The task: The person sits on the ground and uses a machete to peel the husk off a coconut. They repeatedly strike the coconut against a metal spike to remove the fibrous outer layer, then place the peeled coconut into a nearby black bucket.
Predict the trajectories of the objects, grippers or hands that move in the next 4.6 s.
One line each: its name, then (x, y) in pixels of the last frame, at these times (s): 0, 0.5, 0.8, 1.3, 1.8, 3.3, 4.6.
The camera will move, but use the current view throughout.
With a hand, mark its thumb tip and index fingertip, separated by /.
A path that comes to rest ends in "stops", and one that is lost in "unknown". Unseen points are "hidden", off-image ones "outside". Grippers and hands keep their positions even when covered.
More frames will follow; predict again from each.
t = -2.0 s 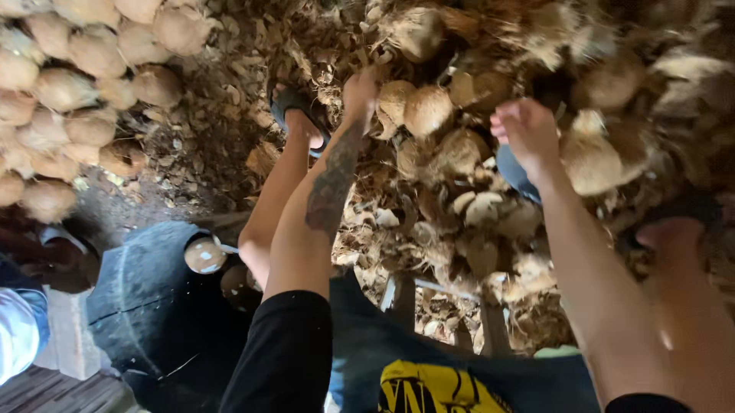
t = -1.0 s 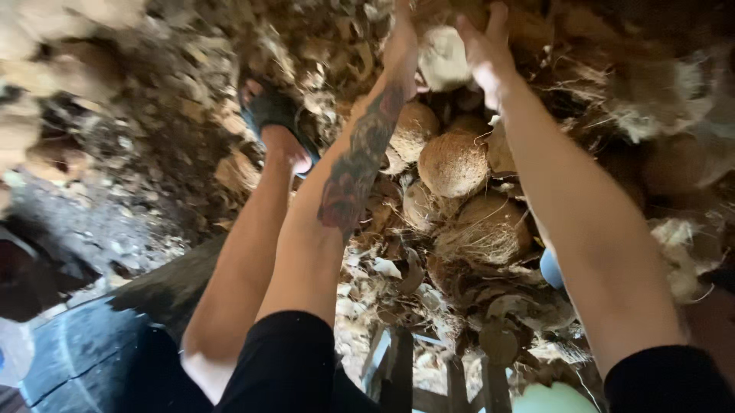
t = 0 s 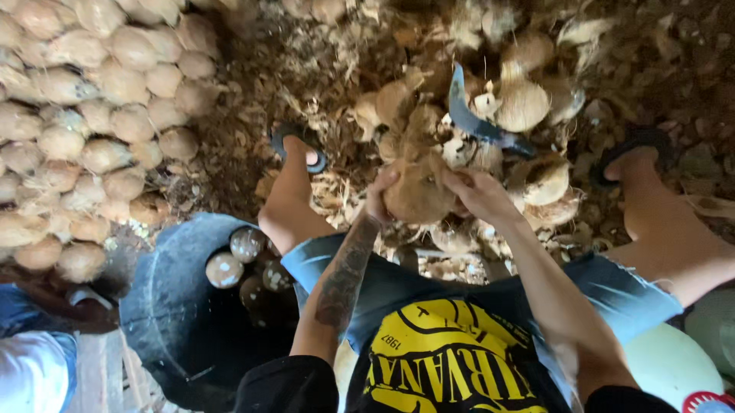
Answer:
brown coconut: (419, 189) (430, 222) (433, 220) (433, 220) (425, 199) (411, 197) (392, 189)
curved machete: (474, 122) (474, 122) (474, 122) (474, 122) (474, 122) (543, 183) (450, 216)
left hand: (401, 172)/(419, 161) (430, 211)/(432, 194) (432, 211)/(434, 198) (432, 207)/(430, 192) (415, 190)/(418, 183) (381, 187)/(413, 179) (361, 178)/(385, 177)
right hand: (437, 182)/(441, 181) (442, 231)/(455, 223) (447, 221)/(457, 219) (468, 200)/(469, 204) (512, 215)/(521, 223) (554, 265)/(543, 240) (452, 254)/(456, 253)

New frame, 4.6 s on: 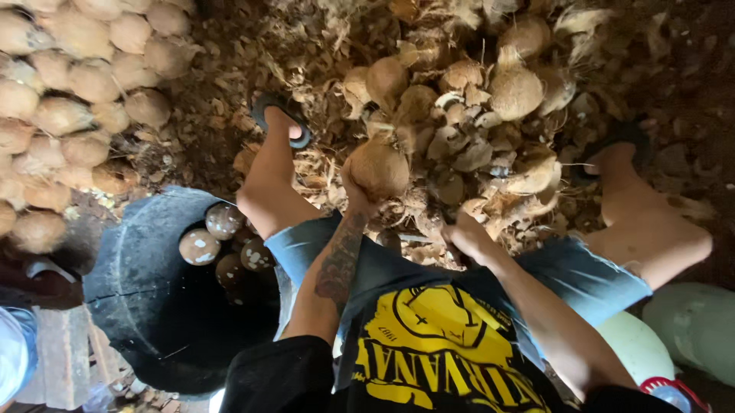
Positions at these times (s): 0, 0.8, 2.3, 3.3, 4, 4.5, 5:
brown coconut: (380, 168) (384, 166) (411, 201) (420, 153) (424, 159) (407, 164) (412, 135)
curved machete: (438, 197) (461, 116) (452, 100) stops
left hand: (349, 155)/(373, 154) (349, 153)/(382, 154) (375, 166)/(426, 172) (409, 159)/(397, 138) (402, 135)/(438, 148) (381, 142)/(431, 129) (388, 125)/(414, 128)
right hand: (437, 235)/(441, 234) (445, 167)/(457, 165) (451, 136)/(447, 148) (596, 108)/(552, 116) (420, 152)/(427, 164) (551, 83)/(514, 117) (394, 160)/(398, 153)

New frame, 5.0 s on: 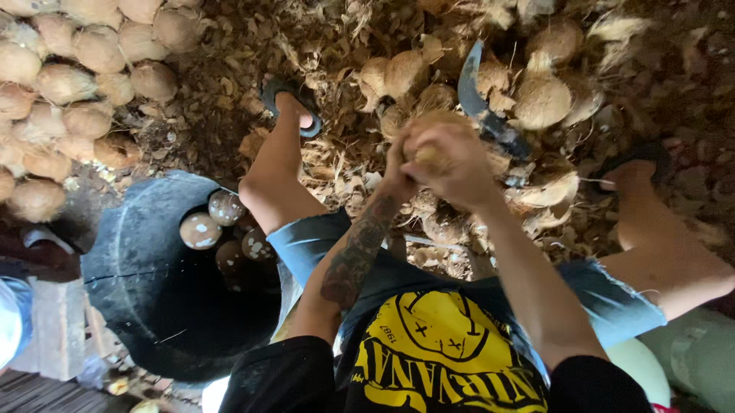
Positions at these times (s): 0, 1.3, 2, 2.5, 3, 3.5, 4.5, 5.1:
brown coconut: (436, 140) (451, 182) (439, 196) (433, 197) (422, 194) (408, 161) (419, 181) (399, 162)
curved machete: (478, 107) (478, 107) (478, 107) (478, 107) (478, 107) (478, 107) (478, 107) (504, 139)
left hand: (412, 126)/(438, 131) (433, 152)/(458, 160) (428, 170)/(461, 159) (409, 178)/(447, 161) (408, 188)/(445, 160) (382, 141)/(420, 123) (394, 141)/(428, 144) (361, 145)/(390, 153)
right hand: (417, 165)/(421, 158) (616, 110)/(553, 132) (573, 149)/(531, 186) (696, 151)/(675, 142) (434, 187)/(441, 186) (547, 45)/outside (489, 142)/(501, 117) (486, 189)/(504, 178)

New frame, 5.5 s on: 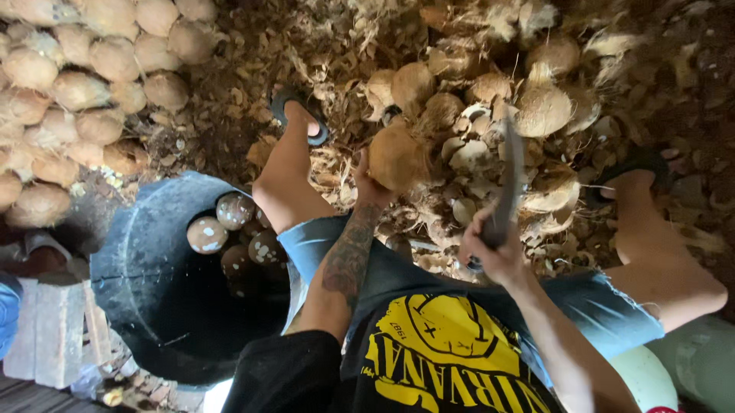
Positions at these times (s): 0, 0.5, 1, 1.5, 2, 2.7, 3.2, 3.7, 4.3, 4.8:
brown coconut: (399, 157) (405, 168) (409, 169) (412, 190) (409, 183) (410, 161) (405, 164) (409, 182) (405, 183) (400, 170)
curved machete: (508, 189) (441, 202) (434, 208) (432, 204) (433, 220) (434, 215) (441, 209) (428, 221) (436, 243) (456, 205)
left hand: (363, 150)/(392, 145) (381, 158)/(400, 157) (386, 158)/(407, 158) (399, 162)/(419, 170) (387, 156)/(414, 172) (376, 145)/(409, 151) (374, 147)/(405, 152) (388, 155)/(411, 161) (381, 158)/(406, 158) (373, 159)/(405, 154)
right hand: (467, 242)/(474, 240) (442, 264)/(446, 249) (441, 269)/(442, 259) (439, 255)/(442, 261) (440, 265)/(440, 249) (443, 276)/(450, 261) (453, 267)/(459, 265) (439, 281)/(446, 278) (459, 296)/(457, 284) (461, 270)/(467, 275)

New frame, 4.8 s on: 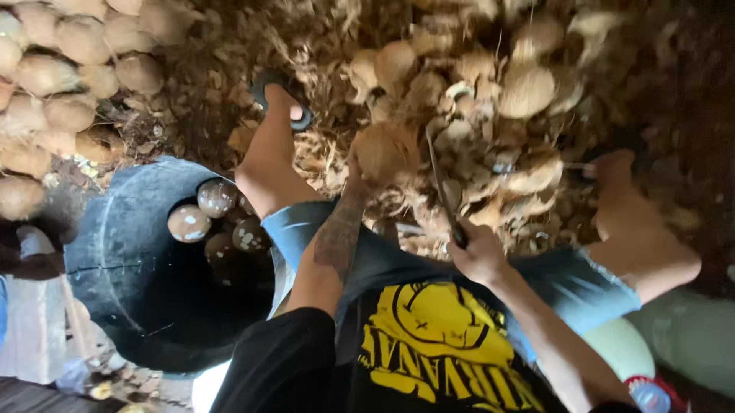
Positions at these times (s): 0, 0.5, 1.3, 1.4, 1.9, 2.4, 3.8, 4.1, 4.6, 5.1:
brown coconut: (386, 155) (390, 150) (392, 166) (390, 169) (389, 159) (386, 155) (394, 153) (394, 154) (405, 149) (398, 146)
curved machete: (442, 189) (431, 195) (467, 203) (516, 215) (455, 191) (452, 216) (423, 196) (427, 207) (498, 217) (461, 194)
left hand: (358, 144)/(390, 139) (362, 148)/(389, 151) (366, 135)/(394, 138) (370, 140)/(394, 147) (357, 137)/(393, 135) (345, 136)/(382, 127) (361, 138)/(388, 127) (378, 148)/(394, 131) (389, 153)/(396, 150) (372, 141)/(390, 139)
right hand: (447, 254)/(453, 259) (442, 258)/(445, 253) (451, 248)/(454, 262) (453, 255)/(456, 264) (448, 238)/(448, 245) (437, 246)/(441, 251) (437, 254)/(444, 252) (421, 262)/(432, 269) (447, 286)/(464, 279) (451, 243)/(453, 242)

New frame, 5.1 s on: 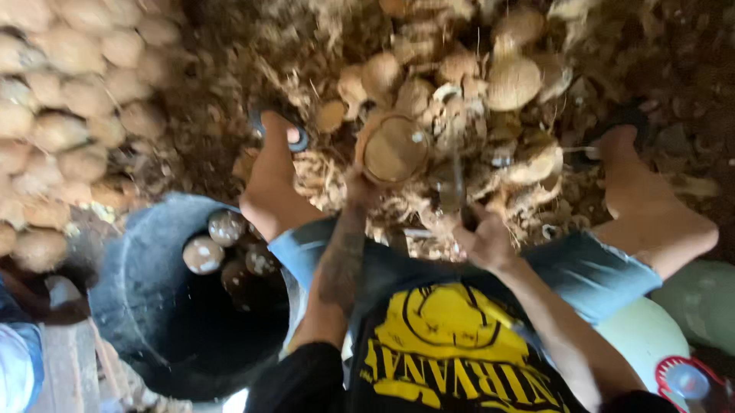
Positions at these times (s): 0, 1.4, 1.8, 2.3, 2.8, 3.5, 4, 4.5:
curved machete: (461, 189) (555, 301) (422, 200) (440, 206) (449, 199) (427, 192) (517, 303) (473, 190)
left hand: (366, 147)/(384, 143) (370, 147)/(389, 150) (373, 146)/(396, 143) (364, 154)/(387, 132) (366, 162)/(387, 142) (365, 140)/(393, 136) (373, 137)/(369, 142) (347, 155)/(379, 135)
right hand: (456, 239)/(459, 238) (457, 238)/(457, 236) (434, 259)/(447, 254) (433, 262)/(448, 269) (437, 278)/(447, 282) (439, 254)/(449, 247) (441, 258)/(443, 249) (451, 276)/(454, 281)

